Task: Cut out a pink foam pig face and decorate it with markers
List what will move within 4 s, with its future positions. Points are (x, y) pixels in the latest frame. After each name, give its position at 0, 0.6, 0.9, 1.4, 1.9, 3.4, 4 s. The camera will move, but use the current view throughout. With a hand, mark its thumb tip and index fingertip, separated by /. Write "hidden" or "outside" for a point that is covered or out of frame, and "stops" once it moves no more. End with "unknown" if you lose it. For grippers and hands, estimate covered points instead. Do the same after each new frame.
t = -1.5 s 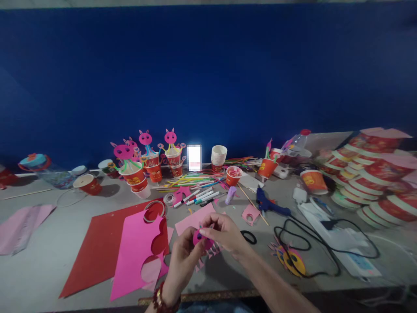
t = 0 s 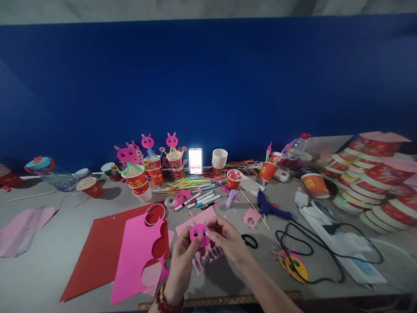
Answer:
left hand: (202, 233)/(201, 233) (203, 236)/(202, 236) (204, 237)/(202, 235) (203, 235)/(202, 236) (203, 234)/(201, 234) (206, 234)/(205, 235) (209, 237)/(207, 241)
right hand: (206, 231)/(207, 230) (206, 227)/(209, 231) (206, 226)/(208, 230) (206, 227)/(208, 229) (213, 220)/(216, 232) (212, 228)/(212, 229) (204, 227)/(208, 230)

